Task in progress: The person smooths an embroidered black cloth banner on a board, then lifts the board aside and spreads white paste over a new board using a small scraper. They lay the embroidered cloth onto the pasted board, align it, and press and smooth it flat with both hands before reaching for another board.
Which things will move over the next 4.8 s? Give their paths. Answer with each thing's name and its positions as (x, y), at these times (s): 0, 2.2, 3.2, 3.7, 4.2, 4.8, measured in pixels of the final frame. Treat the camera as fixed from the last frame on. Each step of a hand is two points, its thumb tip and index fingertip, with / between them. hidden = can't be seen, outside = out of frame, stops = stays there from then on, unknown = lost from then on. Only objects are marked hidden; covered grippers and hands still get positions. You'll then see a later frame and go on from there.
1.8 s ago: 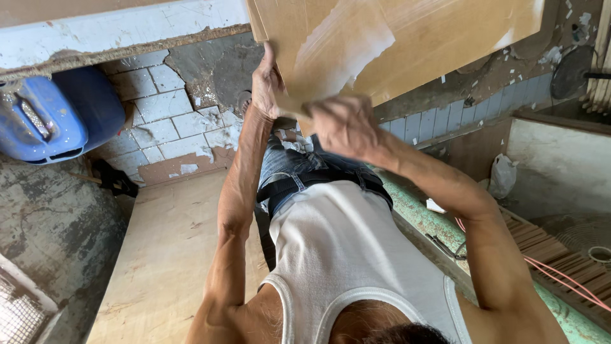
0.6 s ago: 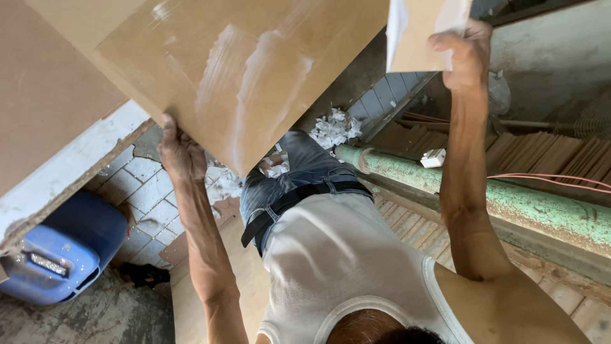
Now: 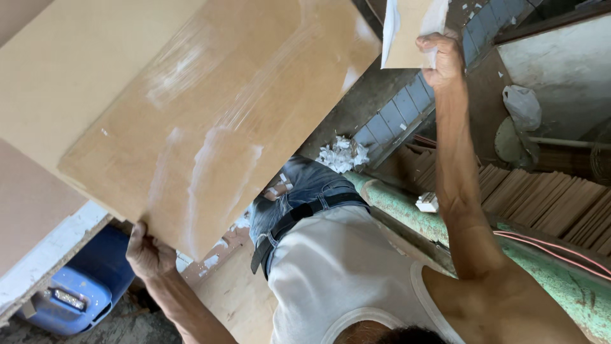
tan rectangular board with white paste: (234, 105) (144, 48) (175, 40) (183, 41) (179, 41) (152, 37)
small tan square scraper: (412, 31) outside stops
left hand: (138, 225)/(141, 222) (51, 151)/(42, 158) unknown
right hand: (424, 36)/(422, 32) (322, 32)/outside (338, 30)/outside (332, 29)/(329, 10) (343, 21)/outside (59, 160)/(15, 129)

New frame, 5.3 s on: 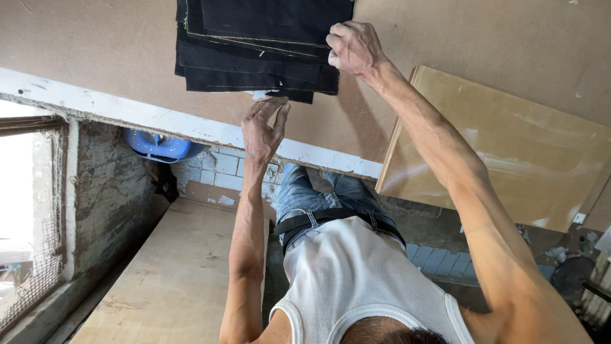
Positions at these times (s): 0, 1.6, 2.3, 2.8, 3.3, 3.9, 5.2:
black cloth with gold embroidery: (263, 33) (285, 40) (262, 68) (237, 98) stops
black cloth with gold embroidery: hidden hidden hidden (358, 54) (413, 279) (477, 272) (464, 156)
left hand: (286, 108)/(284, 100) (183, 140)/(172, 140) (160, 153)/(140, 159) (269, 60)/(242, 16) (354, 291)/(357, 274) (348, 228)/(351, 222) (349, 86)/(348, 72)

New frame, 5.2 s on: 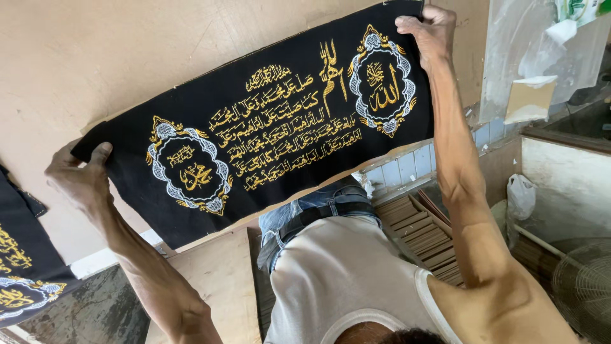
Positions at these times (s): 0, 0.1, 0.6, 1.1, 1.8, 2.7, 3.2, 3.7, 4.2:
black cloth with gold embroidery: (272, 129) (268, 127) (283, 125) (276, 123) (283, 126) (284, 126) (284, 125) (274, 144) (277, 139)
left hand: (103, 150)/(85, 142) (105, 151)/(89, 147) (109, 156)/(94, 153) (103, 160)/(92, 158) (144, 187)/(131, 197) (150, 184)/(138, 201) (148, 184)/(130, 201) (144, 199)/(132, 198) (157, 206)/(142, 209)
right hand: (397, 13)/(403, 14) (397, 17)/(401, 14) (404, 42)/(419, 26) (408, 40)/(422, 26) (420, 56)/(419, 45) (421, 59)/(429, 46) (421, 60)/(425, 51) (417, 70)/(423, 64) (426, 78)/(426, 67)

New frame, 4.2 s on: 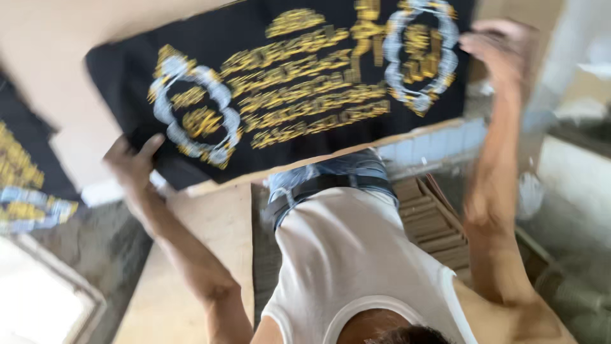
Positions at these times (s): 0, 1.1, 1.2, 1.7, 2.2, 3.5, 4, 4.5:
black cloth with gold embroidery: (296, 86) (308, 70) (307, 70) (301, 84) (303, 86) (298, 107) (298, 102) (307, 87)
left hand: (162, 139)/(145, 139) (182, 155)/(168, 170) (190, 165)/(174, 180) (189, 180)/(182, 198) (188, 182)/(180, 198) (182, 194)/(179, 198) (183, 192)/(178, 194) (189, 182)/(182, 190)
right hand: (473, 39)/(476, 27) (484, 53)/(489, 45) (478, 66)/(485, 61) (477, 101)/(480, 100) (482, 102)/(486, 98) (465, 115)/(468, 113) (467, 116)/(468, 116) (475, 105)/(478, 104)

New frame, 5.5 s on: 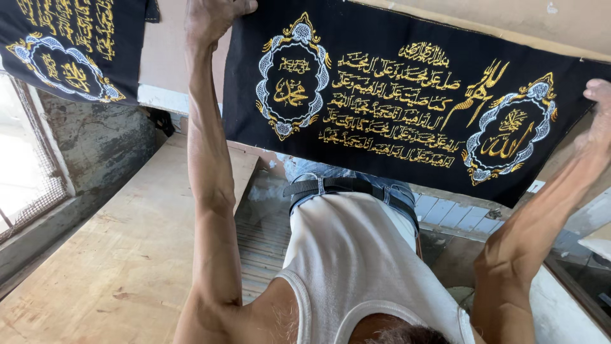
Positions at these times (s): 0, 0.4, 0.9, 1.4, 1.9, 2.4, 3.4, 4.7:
black cloth with gold embroidery: (396, 105) (400, 106) (397, 105) (387, 112) (397, 108) (396, 105) (381, 112) (375, 104)
left hand: (252, 6)/(241, 10) (238, 16)/(235, 8) (275, 11)/outside (256, 24)/(255, 6) (254, 11)/(259, 6) (266, 8)/(264, 1) (361, 120)/(362, 66) (496, 155)/(535, 94)
right hand: (589, 82)/(592, 67) (593, 96)/(594, 80) (587, 77)/(589, 75) (570, 101)/(583, 90) (581, 92)/(587, 89) (574, 79)/(585, 67) unknown

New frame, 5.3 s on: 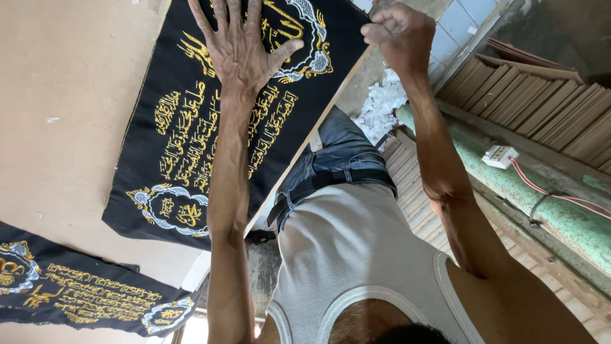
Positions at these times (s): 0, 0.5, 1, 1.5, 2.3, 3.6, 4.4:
left hand: (308, 42)/outside (324, 59)/(298, 9) (340, 84)/(328, 25) (291, 0)/outside outside (182, 166)/(145, 180) (134, 206)/(141, 210)
right hand: (369, 26)/(374, 19) (371, 24)/(375, 24) (371, 24)/(378, 20) (360, 19)/(369, 16) (293, 50)/outside outside (229, 44)/outside

